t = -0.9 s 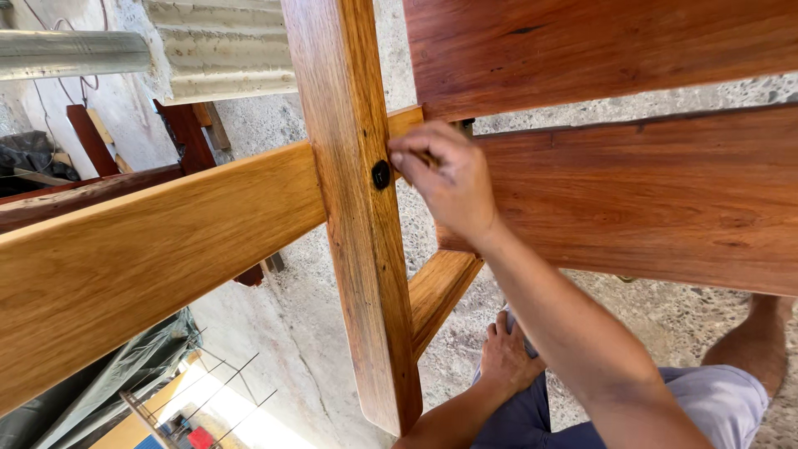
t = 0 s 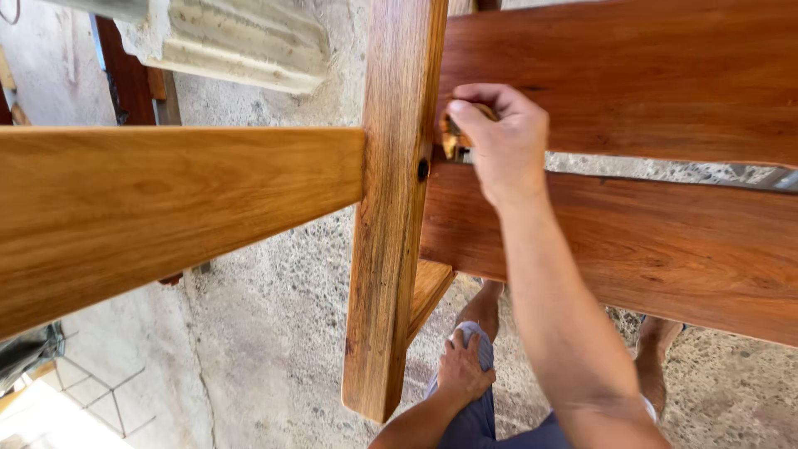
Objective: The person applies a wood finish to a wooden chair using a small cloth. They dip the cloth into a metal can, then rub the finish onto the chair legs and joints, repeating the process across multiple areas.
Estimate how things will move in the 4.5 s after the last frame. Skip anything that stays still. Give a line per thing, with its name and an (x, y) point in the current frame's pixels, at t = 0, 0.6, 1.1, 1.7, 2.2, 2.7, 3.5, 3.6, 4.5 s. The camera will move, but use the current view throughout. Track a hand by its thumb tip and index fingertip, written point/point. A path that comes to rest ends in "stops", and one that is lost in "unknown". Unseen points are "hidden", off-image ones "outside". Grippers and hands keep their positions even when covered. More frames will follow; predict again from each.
small stained orange cloth: (451, 133) (416, 156) (415, 143) (424, 179) (447, 193) (435, 201) (511, 317) (566, 360) (693, 447)
rectangular gold metal can: hidden hidden hidden hidden (565, 303) (565, 303) (565, 303) (565, 303) (761, 369)
left hand: (493, 373)/(473, 331) (485, 380)/(467, 338) (487, 378)/(467, 336) (487, 375)/(470, 332) (492, 378)/(474, 337) (491, 376)/(473, 337) (495, 370)/(483, 333) (504, 360)/(501, 324) (618, 360)/(642, 306)
right hand: (446, 117)/(448, 105) (409, 173)/(407, 168) (419, 159)/(412, 155) (429, 168)/(421, 160) (427, 186)/(422, 180) (420, 200)/(415, 194) (527, 305)/(520, 293) (579, 347)/(566, 335) (714, 441)/(709, 428)

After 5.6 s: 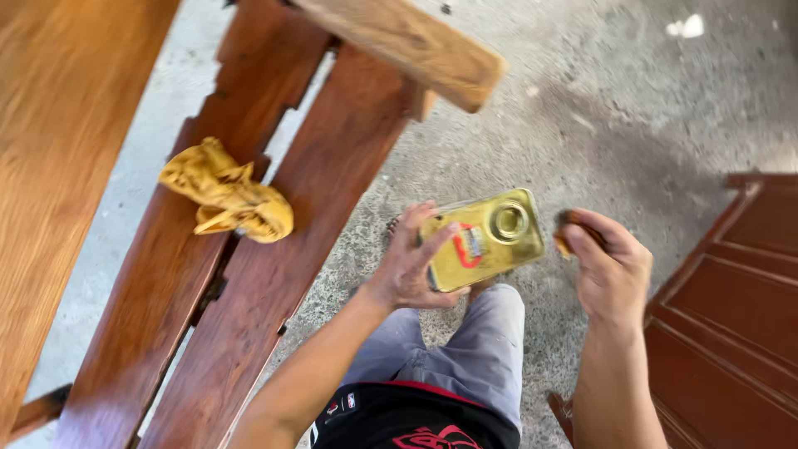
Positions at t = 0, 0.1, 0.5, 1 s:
small stained orange cloth: (564, 237) (558, 220) (521, 209) (536, 212)
rectangular gold metal can: (481, 239) (530, 207) (619, 139) (673, 132)
left hand: (462, 291)/(454, 223) (472, 287)/(473, 211) (535, 248)/(545, 149) (590, 225)/(599, 126)
right hand: (576, 229)/(574, 212) (562, 214)/(561, 199) (518, 199)/(508, 196) (530, 202)/(518, 201)

